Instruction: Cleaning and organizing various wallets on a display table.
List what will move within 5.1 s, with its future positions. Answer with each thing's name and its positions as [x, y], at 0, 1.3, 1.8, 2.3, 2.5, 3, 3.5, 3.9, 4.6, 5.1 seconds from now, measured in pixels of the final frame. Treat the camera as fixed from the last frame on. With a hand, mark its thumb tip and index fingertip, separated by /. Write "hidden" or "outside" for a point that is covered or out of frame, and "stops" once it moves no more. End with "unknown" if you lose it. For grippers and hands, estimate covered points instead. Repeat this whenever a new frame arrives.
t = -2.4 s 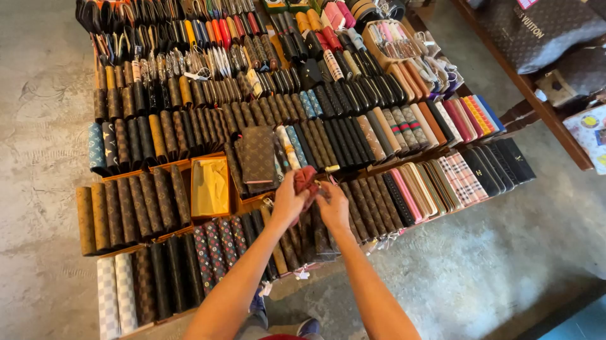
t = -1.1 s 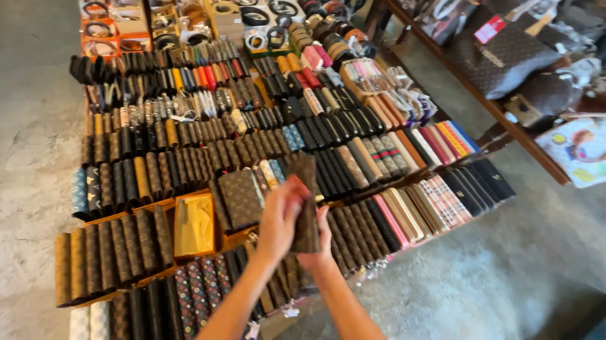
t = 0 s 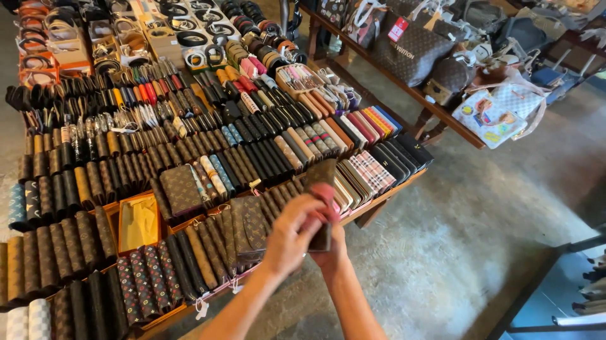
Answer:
red cleaning cloth: [323, 200] [291, 180] [267, 224] [266, 221] [255, 221] [267, 225] [336, 205] [257, 155] [279, 218] [281, 197]
brown monogram wallet with pale pink snap: [320, 203] [310, 238] [292, 224] [288, 214] [289, 218] [298, 210] [295, 192] [308, 204] [302, 194] [309, 207]
left hand: [324, 221]/[326, 206] [294, 187]/[294, 179] [291, 217]/[271, 201] [289, 213]/[265, 205] [286, 217]/[261, 206] [295, 214]/[269, 200] [318, 190]/[320, 185] [262, 161]/[258, 150] [283, 189]/[281, 185] [301, 195]/[296, 194]
right hand: [321, 214]/[312, 207] [325, 221]/[309, 223] [296, 223]/[306, 191] [300, 213]/[296, 201] [325, 194]/[322, 189] [355, 200]/[346, 202] [349, 187]/[335, 194] [360, 189]/[350, 191] [388, 201]/[343, 182] [309, 207]/[318, 182]

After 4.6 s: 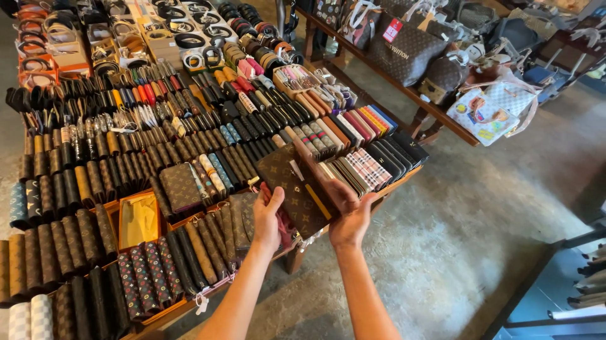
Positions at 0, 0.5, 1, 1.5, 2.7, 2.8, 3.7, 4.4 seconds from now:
red cleaning cloth: [276, 215] [277, 193] [267, 202] [256, 218] [246, 245] [256, 240] [259, 219] [147, 215]
brown monogram wallet with pale pink snap: [297, 191] [302, 203] [290, 207] [275, 224] [292, 239] [290, 237] [277, 219] [264, 208]
brown monogram wallet with fuchsia snap: [180, 187] [180, 187] [180, 187] [180, 187] [180, 187] [180, 187] [180, 187] [121, 182]
left hand: [279, 186]/[277, 183] [296, 191]/[292, 191] [285, 199]/[278, 208] [275, 222]/[268, 218] [261, 246]/[243, 228] [266, 246]/[254, 226] [263, 225]/[255, 205] [150, 213]/[134, 207]
right hand: [381, 197]/[337, 179] [304, 204]/[313, 180] [288, 205]/[306, 184] [287, 222]/[287, 210] [294, 235]/[304, 227] [291, 233]/[303, 227] [273, 225]/[286, 212] [173, 215]/[174, 196]

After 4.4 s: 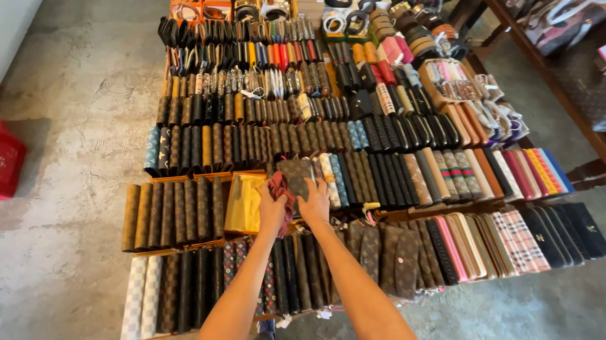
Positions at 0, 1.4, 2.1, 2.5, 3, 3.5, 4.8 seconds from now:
red cleaning cloth: [280, 194] [457, 325] outside outside outside outside outside
brown monogram wallet with fuchsia snap: [296, 181] outside outside outside outside outside outside
left hand: [285, 195]/[270, 179] [434, 330]/[454, 329] outside outside [492, 298]/[507, 306] outside [410, 285]/[401, 268]
right hand: [298, 198]/[305, 179] [458, 280]/[407, 260] [500, 288]/[456, 270] outside [452, 336]/[435, 282] [481, 292]/[450, 273] [407, 290]/[414, 254]

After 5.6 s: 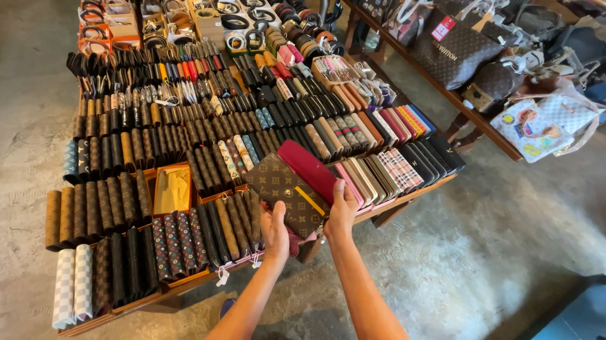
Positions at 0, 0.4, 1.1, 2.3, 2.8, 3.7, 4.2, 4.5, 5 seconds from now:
red cleaning cloth: [295, 242] [257, 194] [287, 163] [225, 216] stops
brown monogram wallet with fuchsia snap: [289, 194] [310, 188] [304, 198] [277, 197] [280, 200] [285, 206] [292, 200] [288, 189] [292, 185]
left hand: [288, 200]/[287, 197] [267, 183]/[263, 178] [293, 171]/[303, 175] [264, 190]/[261, 175] [293, 204]/[267, 184] [294, 210]/[274, 191] [283, 203]/[281, 183] [279, 190]/[279, 174] [286, 181]/[285, 171]
right hand: [342, 180]/[335, 180] [364, 181]/[357, 185] [335, 179]/[323, 182] [294, 196]/[297, 177] [279, 207]/[290, 188] [284, 218]/[294, 195] [287, 204]/[300, 192] [282, 192]/[305, 177] [285, 184]/[317, 170]

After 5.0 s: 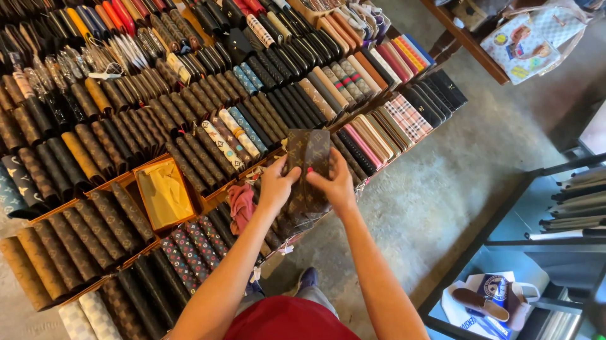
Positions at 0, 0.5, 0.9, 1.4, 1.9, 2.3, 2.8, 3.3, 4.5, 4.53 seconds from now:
brown monogram wallet with fuchsia snap: [308, 172] [279, 172] [282, 184] [301, 170] [310, 172] [286, 178] [163, 192] [124, 189] [112, 196] [111, 195]
brown monogram flap wallet: [296, 212] [296, 212] [290, 203] [311, 185] [329, 167] [306, 176] [183, 184] [135, 179] [123, 188] [121, 187]
left hand: [301, 169]/[293, 155] [266, 170]/[258, 163] [274, 185]/[258, 184] [295, 175]/[273, 160] [301, 179]/[288, 156] [292, 182]/[270, 173] [187, 200]/[153, 191] [132, 201]/[116, 195] [132, 211]/[129, 205] [131, 210]/[129, 205]
right hand: [304, 176]/[331, 147] [320, 161]/[315, 162] [283, 180]/[292, 180] [303, 171]/[308, 157] [326, 167]/[317, 161] [295, 181]/[292, 166] [178, 199]/[185, 177] [134, 185]/[146, 168] [127, 192]/[131, 178] [127, 192]/[130, 178]

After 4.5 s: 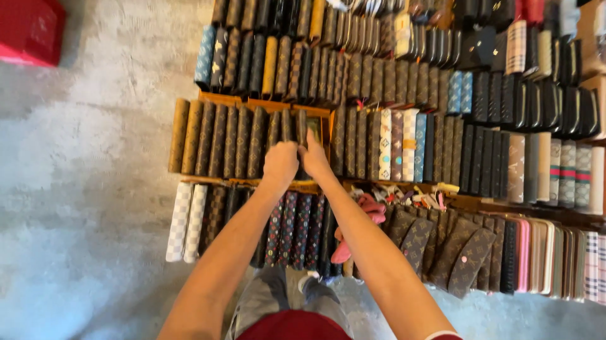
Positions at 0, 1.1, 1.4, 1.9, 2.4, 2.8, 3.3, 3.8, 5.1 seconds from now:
brown monogram wallet with pale pink snap: [462, 257] [462, 257] [462, 257] [462, 257] [452, 242] [442, 238] [456, 248] [383, 185] [335, 139]
brown monogram flap wallet: [301, 141] [305, 154] [294, 149] stops
brown monogram flap wallet: [410, 240] [410, 240] [410, 240] [410, 240] [394, 222] [388, 229] [382, 209] [306, 153] [315, 135]
left hand: [291, 162]/[292, 154] [293, 176]/[293, 161] [306, 173]/[309, 158] [421, 209]/[423, 200] [431, 267]/[429, 228] [417, 262]/[416, 220] [393, 243]/[399, 221] [313, 152]/[313, 130] [321, 143]/[321, 126]
right hand: [301, 147]/[310, 131] [303, 174]/[317, 149] [312, 171]/[318, 152] [423, 207]/[430, 192] [444, 253]/[481, 246] [439, 246]/[461, 238] [457, 256]/[484, 242] [378, 196]/[401, 174] [332, 147]/[350, 133]

